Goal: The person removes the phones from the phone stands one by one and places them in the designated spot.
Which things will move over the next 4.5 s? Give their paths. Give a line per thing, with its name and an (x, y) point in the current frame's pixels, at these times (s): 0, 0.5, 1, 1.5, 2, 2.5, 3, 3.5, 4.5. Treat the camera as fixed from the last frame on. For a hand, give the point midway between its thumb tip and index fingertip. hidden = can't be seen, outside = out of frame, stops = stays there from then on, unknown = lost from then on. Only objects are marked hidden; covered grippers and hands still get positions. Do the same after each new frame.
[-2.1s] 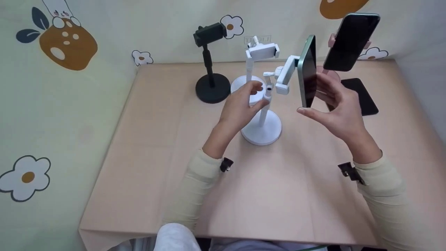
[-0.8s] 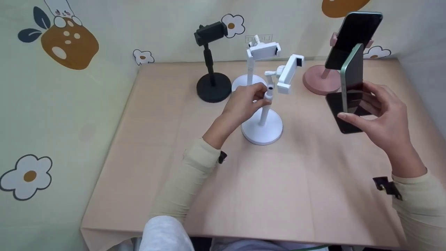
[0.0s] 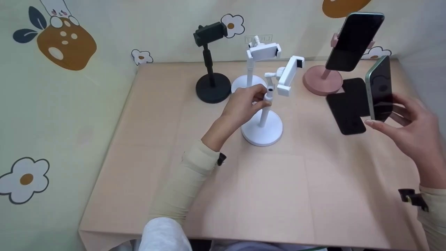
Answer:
light green smartphone: (379, 89) (382, 95) (386, 100) (388, 106) (388, 120) (387, 131) (384, 135) stops
right hand: (373, 111) (378, 115) (385, 115) (391, 119) (394, 135) (397, 150) (392, 158) (389, 159) (388, 159)

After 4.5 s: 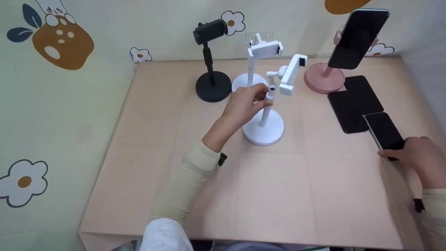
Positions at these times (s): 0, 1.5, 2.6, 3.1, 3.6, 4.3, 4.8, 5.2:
tall white phone stand: (269, 101) (269, 101) (269, 101) (269, 101) (269, 101) (279, 92) (293, 82) (298, 72)
left hand: (269, 101) (268, 102) (262, 104) (254, 108) (249, 109) stops
right hand: (391, 158) (377, 134) (282, 101) (267, 101) (265, 101) (276, 92) (291, 81) (296, 71)

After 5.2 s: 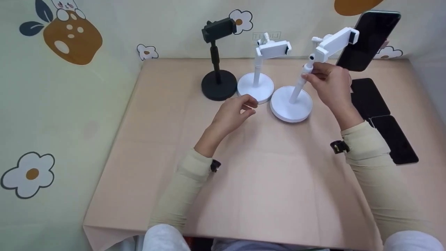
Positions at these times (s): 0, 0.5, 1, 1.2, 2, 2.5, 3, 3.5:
tall white phone stand: (305, 73) (307, 64) (307, 57) stops
right hand: (304, 72) (305, 60) (304, 53) (305, 54) (304, 55) (304, 55) (306, 65) (318, 74)

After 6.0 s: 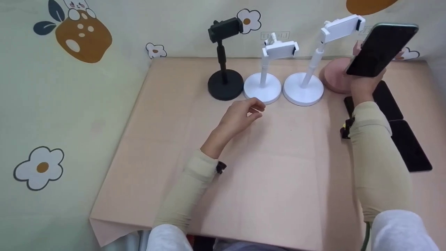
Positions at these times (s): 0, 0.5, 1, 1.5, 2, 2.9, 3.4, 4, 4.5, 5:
pink phone stand: hidden hidden (370, 66) (362, 74) (347, 85) (302, 108) (295, 112) (287, 117) stops
green-edged smartphone: hidden hidden (415, 52) (414, 63) (406, 75) (348, 101) (340, 105) (332, 110) stops

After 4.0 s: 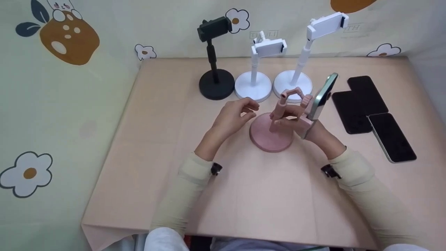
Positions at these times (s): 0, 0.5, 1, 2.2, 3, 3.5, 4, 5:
pink phone stand: (278, 112) (279, 115) (279, 115) (279, 115) (279, 115) (279, 115) (279, 115) (283, 103)
left hand: (254, 113) (262, 115) (266, 115) (273, 119) (283, 119) (293, 118) (298, 118) (305, 124)
right hand: (269, 119) (278, 120) (305, 113) (319, 114) (314, 118) (310, 119) (306, 121) (304, 118)

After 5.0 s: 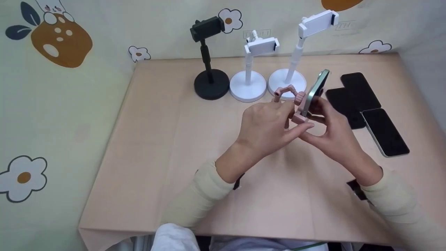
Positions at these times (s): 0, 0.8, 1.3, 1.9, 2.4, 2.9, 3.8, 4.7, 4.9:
green-edged smartphone: (313, 100) (312, 98) (318, 100) (318, 103) (318, 105) (319, 107) (353, 109) (357, 119) (358, 125)
left hand: (299, 120) (294, 122) (294, 124) (292, 124) (291, 124) (289, 125) (278, 113) (276, 108) (277, 108)
right hand: (298, 115) (300, 114) (303, 121) (304, 124) (303, 126) (303, 129) (337, 130) (353, 138) (356, 142)

